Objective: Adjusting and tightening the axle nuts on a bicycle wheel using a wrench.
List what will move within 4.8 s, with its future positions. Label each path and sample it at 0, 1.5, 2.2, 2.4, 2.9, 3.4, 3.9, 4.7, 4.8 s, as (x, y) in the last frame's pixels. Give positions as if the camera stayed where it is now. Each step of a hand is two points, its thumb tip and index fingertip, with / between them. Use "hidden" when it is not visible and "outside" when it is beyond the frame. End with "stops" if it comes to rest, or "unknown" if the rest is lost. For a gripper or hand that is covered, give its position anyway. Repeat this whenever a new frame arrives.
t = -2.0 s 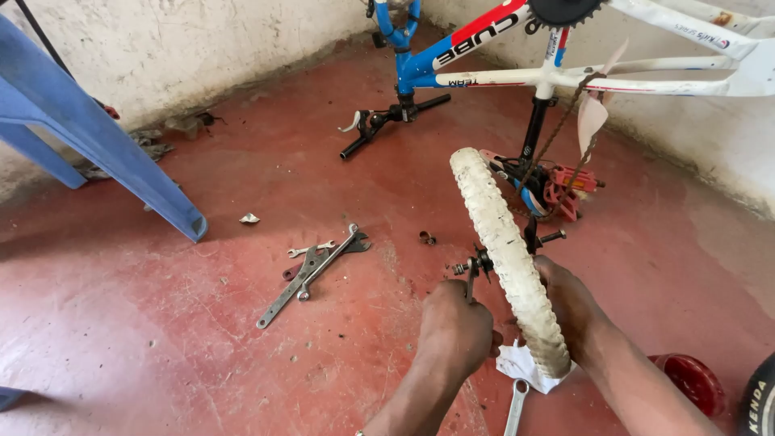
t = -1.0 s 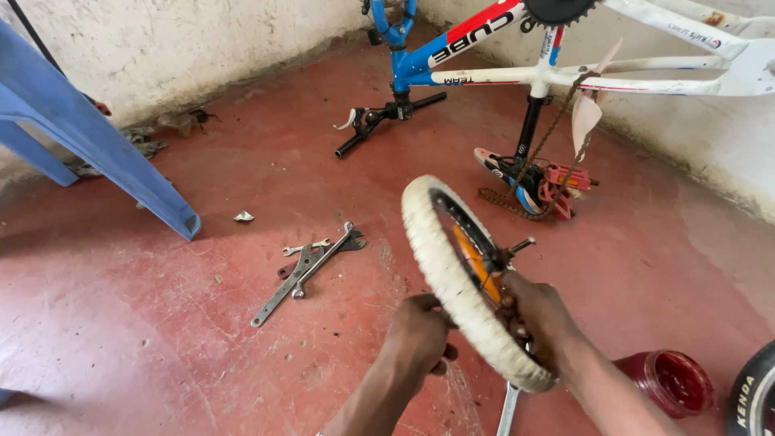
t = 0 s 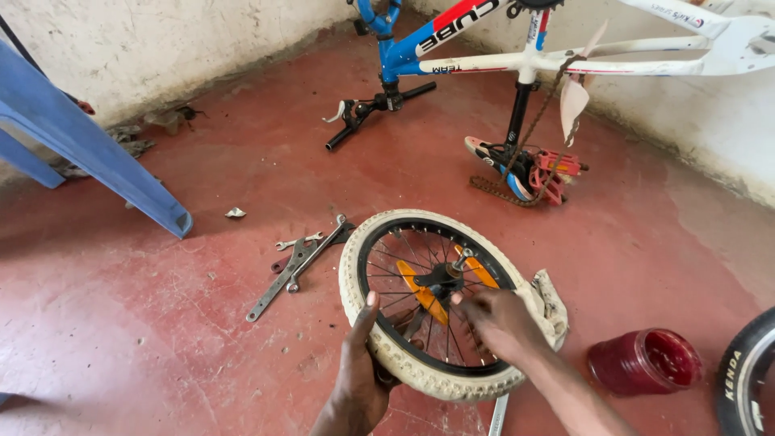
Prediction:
long silver combination wrench: (498, 417) (512, 255) (519, 312) (517, 312) (536, 318) (559, 335) (562, 337) (515, 346) (536, 346)
short open-end wrench: (409, 327) (409, 325) (407, 325) (410, 324) (301, 353) (434, 292) (442, 301) (449, 293) (449, 297)
left hand: (376, 295)/(415, 311) (384, 322)/(395, 323) (390, 321)/(394, 328) (391, 315)/(408, 325) (306, 374)/(292, 354) (412, 294)/(409, 320) (417, 322)/(431, 303) (440, 314)/(442, 316) (436, 317)/(444, 312)
right hand: (454, 297)/(457, 308) (480, 260)/(490, 281) (486, 269)/(472, 284) (485, 264)/(470, 282) (486, 260)/(474, 276) (491, 268)/(478, 279) (491, 271)/(481, 265) (490, 265)/(481, 282) (492, 270)/(482, 290)

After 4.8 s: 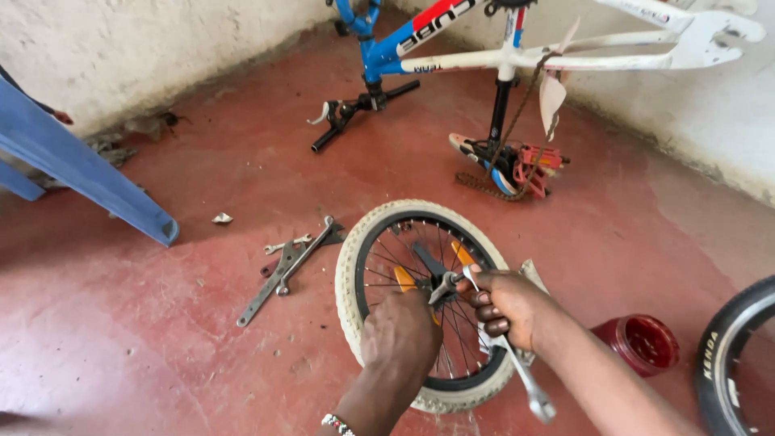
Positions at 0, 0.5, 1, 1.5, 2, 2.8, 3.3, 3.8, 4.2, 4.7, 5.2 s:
small bicycle wheel with white tire: (429, 305) (429, 305) (428, 305) (424, 280) (428, 265) stops
long silver combination wrench: (506, 344) (522, 293) (477, 352) (429, 335) (517, 286) (504, 223) (457, 331) (513, 242) (491, 202) (468, 330) (493, 292)
short open-end wrench: (434, 297) (433, 292) (433, 304) (429, 292) (429, 280) (427, 284) (424, 286) stops
left hand: (421, 317)/(429, 311) (426, 311)/(424, 306) (430, 325)/(436, 310) (416, 335)/(423, 307) (419, 293)/(426, 279) (421, 294)/(424, 285) (417, 300)/(424, 290) (417, 298)/(420, 289) (418, 296)/(423, 291) (416, 305)/(424, 287) (417, 303)/(420, 288)
right hand: (474, 267)/(465, 288) (471, 263)/(473, 280) (475, 273)/(461, 288) (449, 278)/(454, 277) (472, 253)/(483, 269) (458, 257)/(458, 261) (459, 267)/(444, 282) (451, 264)/(454, 264) (478, 249)/(483, 256) (458, 270)/(446, 288) (456, 266)/(449, 263)

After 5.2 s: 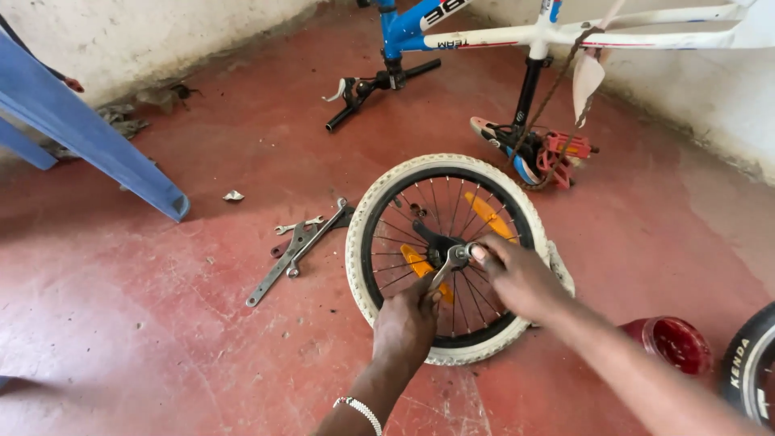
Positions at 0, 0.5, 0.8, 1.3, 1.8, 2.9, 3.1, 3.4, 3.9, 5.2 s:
long silver combination wrench: (515, 285) (536, 227) (482, 326) (523, 304) (512, 277) (537, 232) (537, 226) (472, 321) (524, 291) (526, 314)
short open-end wrench: (440, 279) (438, 277) (441, 276) (439, 277) (437, 278) (438, 281) (438, 278) (446, 277) (443, 278) (461, 268)
left hand: (433, 291)/(436, 275) (435, 288)/(433, 274) (434, 288)/(437, 273) (435, 291)/(437, 274) (430, 292)/(437, 283) (435, 290)/(436, 276) (436, 287)/(439, 277) (437, 296)/(445, 263) (438, 288)/(444, 275) (458, 271)/(451, 287)
right hand: (476, 255)/(468, 251) (480, 248)/(477, 257) (477, 258)/(462, 270) (484, 259)/(475, 271) (462, 249)/(478, 272) (472, 246)/(472, 254) (477, 248)/(482, 258) (483, 245)/(464, 271) (491, 251)/(479, 260) (513, 248)/(506, 261)

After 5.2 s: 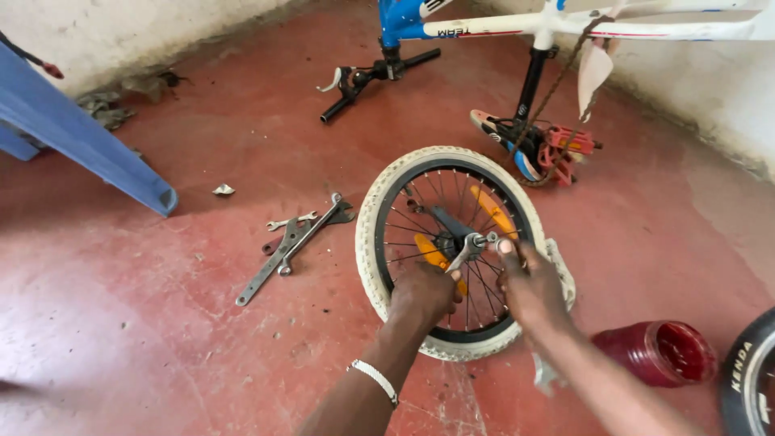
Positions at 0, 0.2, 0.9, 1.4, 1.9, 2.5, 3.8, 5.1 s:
long silver combination wrench: (522, 312) (522, 265) (517, 305) (543, 285) (540, 221) (525, 288) (449, 182) (509, 261)
short open-end wrench: (455, 265) (446, 258) (446, 258) (443, 263) (443, 264) (445, 262) (435, 267) (438, 274)
left hand: (452, 269)/(444, 285) (459, 271)/(439, 291) (459, 274)/(437, 292) (462, 277)/(443, 299) (458, 280)/(438, 303) (452, 279)/(438, 302) (438, 280)/(435, 311) (455, 282)/(444, 311)
right hand: (508, 244)/(501, 258) (489, 229)/(483, 234) (490, 235)/(485, 255) (494, 242)/(488, 256) (488, 235)/(481, 250) (496, 243)/(485, 261) (431, 175)/(444, 146) (492, 267)/(478, 240)

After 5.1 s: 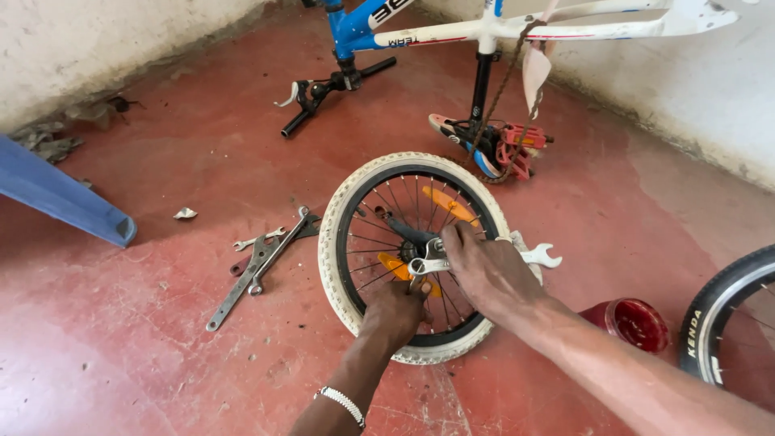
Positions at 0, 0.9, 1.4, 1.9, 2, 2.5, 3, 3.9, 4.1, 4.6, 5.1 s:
long silver combination wrench: (484, 260) (483, 253) (510, 235) (498, 290) (466, 315) (453, 304) (515, 247) (473, 320) (505, 294) (449, 322) (489, 276)
left hand: (435, 286)/(427, 315) (431, 292)/(428, 308) (438, 288)/(433, 314) (438, 285)/(432, 311) (434, 291)/(428, 314) (435, 295)/(428, 306) (441, 290)/(431, 310) (439, 308)/(434, 317) (437, 297)/(432, 313) (431, 303)/(427, 312) (437, 293)/(423, 311)
right hand: (469, 268)/(453, 243) (437, 237)/(459, 254) (464, 240)/(454, 243) (465, 254)/(460, 270) (455, 258)/(443, 271) (399, 240)/(397, 248) (453, 243)/(459, 260) (459, 245)/(443, 273) (455, 246)/(455, 265) (453, 248)/(432, 268) (455, 250)/(451, 260)

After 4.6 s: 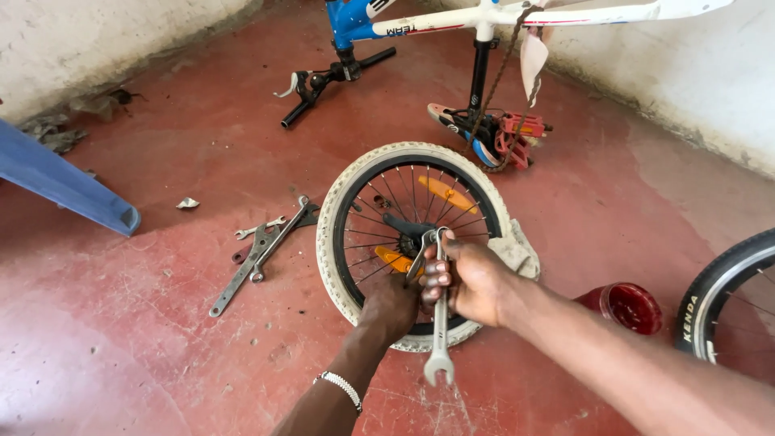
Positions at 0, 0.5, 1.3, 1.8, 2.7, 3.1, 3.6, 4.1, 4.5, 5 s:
long silver combination wrench: (441, 308) (480, 262) (425, 306) (420, 285) (499, 221) (484, 269) (486, 270) (493, 205) (448, 311) (493, 270)
left hand: (424, 290)/(420, 299) (429, 280)/(417, 298) (411, 288)/(412, 306) (410, 288)/(412, 310) (420, 266)/(422, 311) (415, 275)/(418, 295) (416, 288)/(417, 289) (413, 268)/(419, 312) (430, 266)/(413, 303) (423, 274)/(417, 287)
right hand: (445, 235)/(424, 254) (447, 236)/(443, 247) (419, 284)/(416, 299) (412, 239)/(397, 241) (452, 229)/(441, 232) (446, 248)/(444, 264) (441, 244)/(441, 243) (442, 233)/(439, 236) (448, 236)/(433, 262) (439, 233)/(441, 246)

